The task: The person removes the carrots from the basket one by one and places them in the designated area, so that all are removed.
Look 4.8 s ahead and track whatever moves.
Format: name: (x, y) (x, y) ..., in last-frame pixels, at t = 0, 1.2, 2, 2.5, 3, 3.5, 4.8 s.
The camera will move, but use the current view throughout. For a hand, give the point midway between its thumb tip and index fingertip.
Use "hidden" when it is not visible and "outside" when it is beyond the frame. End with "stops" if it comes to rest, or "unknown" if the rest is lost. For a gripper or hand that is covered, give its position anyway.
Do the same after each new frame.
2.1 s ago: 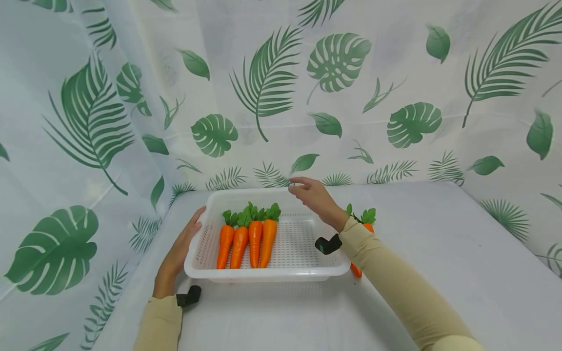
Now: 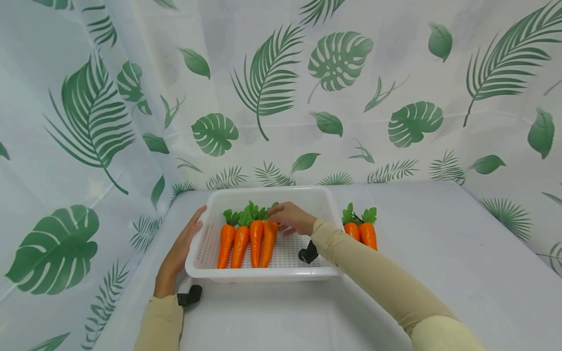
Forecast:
light orange toy carrot: (269, 240) (269, 240) (268, 232) (269, 225) (272, 217) (274, 210) (312, 210)
right hand: (277, 218) (274, 221) (274, 213) (275, 206) (278, 200) (281, 193) (318, 189)

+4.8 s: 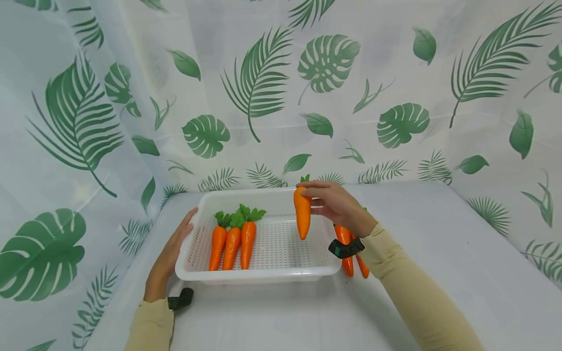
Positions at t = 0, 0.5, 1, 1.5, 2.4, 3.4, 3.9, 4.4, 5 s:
light orange toy carrot: (302, 211) (322, 209) (337, 212) (355, 219) (378, 229) (379, 240) stops
right hand: (308, 189) (326, 188) (339, 192) (356, 197) (381, 207) (381, 218) stops

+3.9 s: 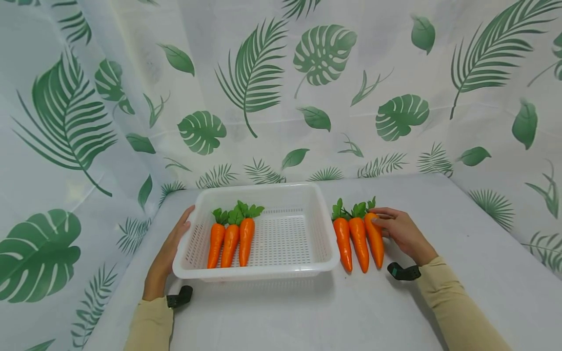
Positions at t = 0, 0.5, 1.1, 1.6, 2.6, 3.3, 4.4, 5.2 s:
right hand: (379, 213) (379, 214) (379, 213) (384, 209) (385, 190) (367, 170) (313, 166) (284, 178)

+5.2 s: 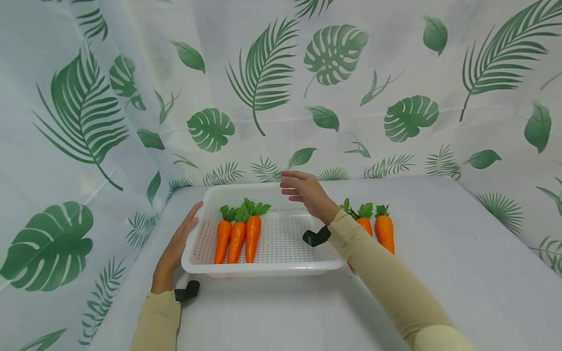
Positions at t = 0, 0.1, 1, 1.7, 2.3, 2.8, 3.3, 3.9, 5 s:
right hand: (292, 177) (289, 177) (274, 192) (268, 203) (261, 212) (257, 216) (256, 219) (257, 218) (255, 208)

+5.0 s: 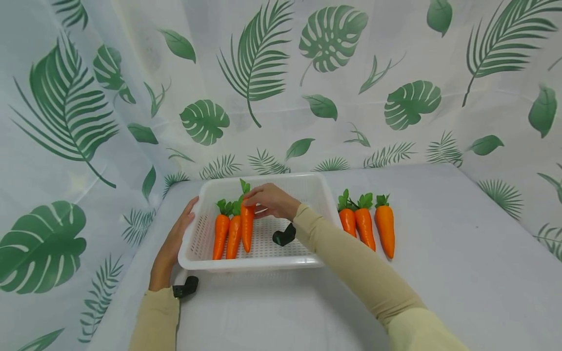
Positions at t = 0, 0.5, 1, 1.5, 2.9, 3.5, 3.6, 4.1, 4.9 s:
orange toy carrot: (247, 223) (248, 219) (261, 208) (283, 202) (357, 208) (385, 218) (388, 219) (405, 225) (406, 232)
right hand: (253, 203) (254, 197) (268, 185) (290, 179) (364, 181) (390, 189) (395, 190) (411, 199) (414, 206)

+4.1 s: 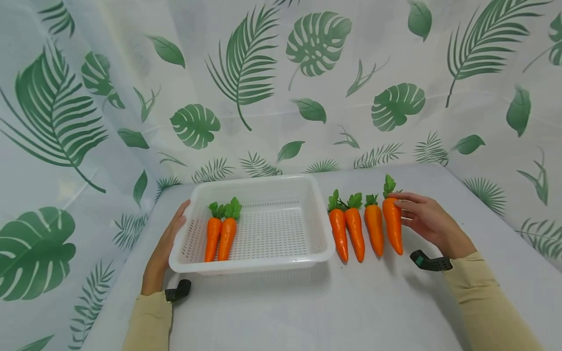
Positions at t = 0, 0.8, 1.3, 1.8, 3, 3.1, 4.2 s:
right hand: (397, 198) (401, 205) (402, 203) (398, 202) (405, 198) (406, 198) (372, 163)

